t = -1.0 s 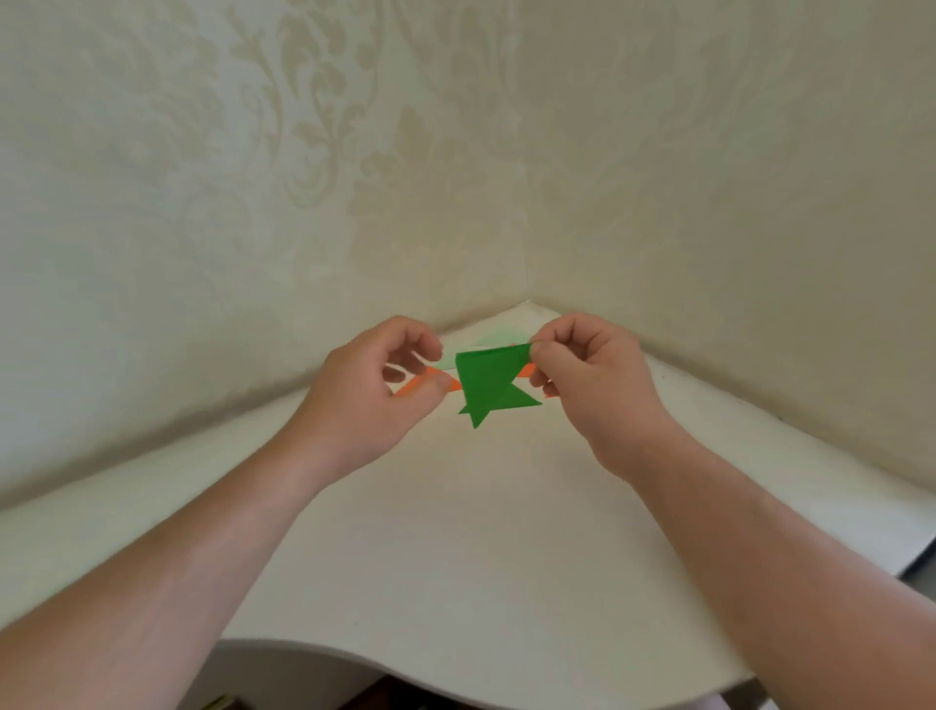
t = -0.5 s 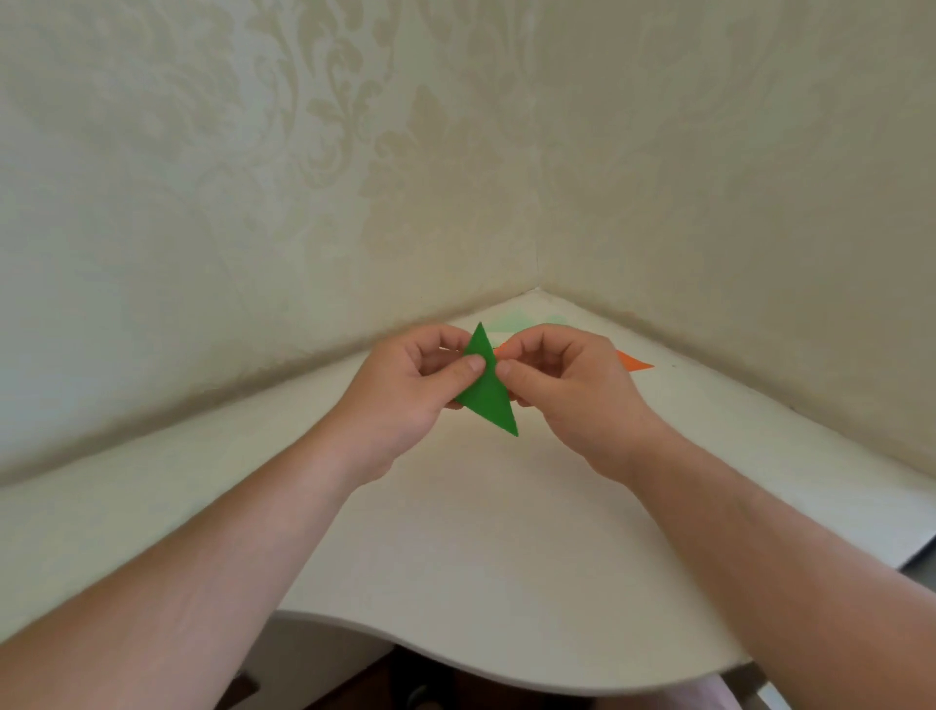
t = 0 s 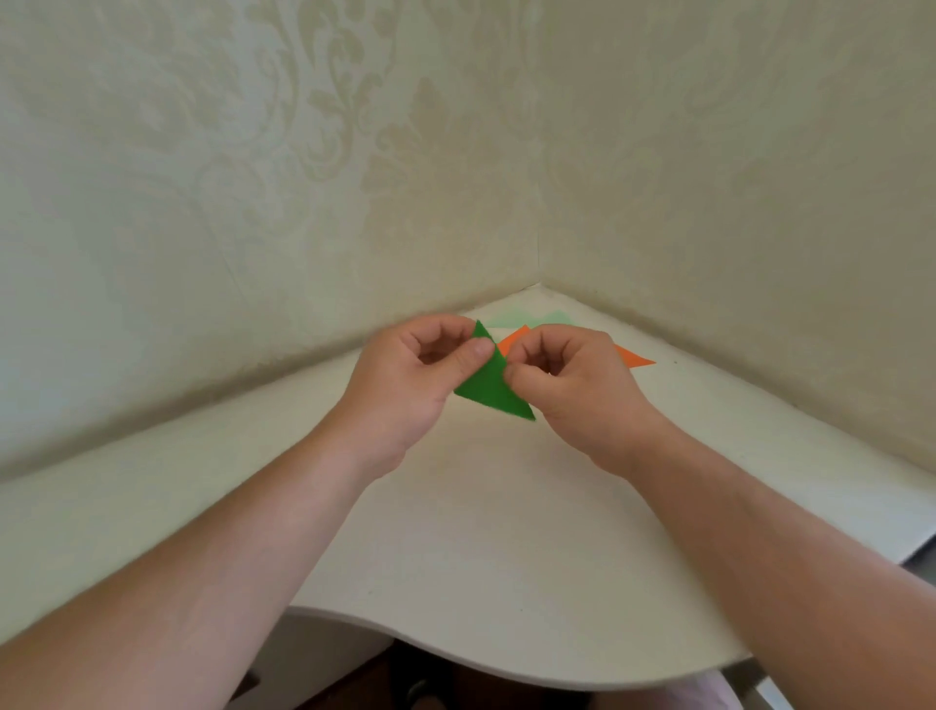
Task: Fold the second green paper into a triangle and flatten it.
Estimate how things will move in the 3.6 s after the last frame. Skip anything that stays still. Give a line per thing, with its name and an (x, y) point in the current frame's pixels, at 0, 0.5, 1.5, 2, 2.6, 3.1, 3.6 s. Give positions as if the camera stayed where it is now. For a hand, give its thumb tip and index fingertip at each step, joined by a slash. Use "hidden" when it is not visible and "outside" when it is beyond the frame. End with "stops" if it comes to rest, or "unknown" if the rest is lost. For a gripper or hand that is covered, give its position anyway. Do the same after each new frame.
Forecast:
green folded paper triangle: (491, 381) (502, 378) (510, 451) (514, 453) (509, 455) (510, 460) (513, 467)
left hand: (483, 346)/(488, 344) (455, 390)/(454, 376) (512, 506)/(507, 458) (509, 503)/(511, 452) (499, 513)/(483, 470) (492, 505)/(482, 478) (489, 494)/(488, 455)
right hand: (508, 371)/(511, 378) (558, 375)/(545, 359) (521, 507)/(525, 464) (566, 478)/(577, 461) (534, 500)/(521, 458) (517, 471)/(488, 434) (545, 506)/(545, 433)

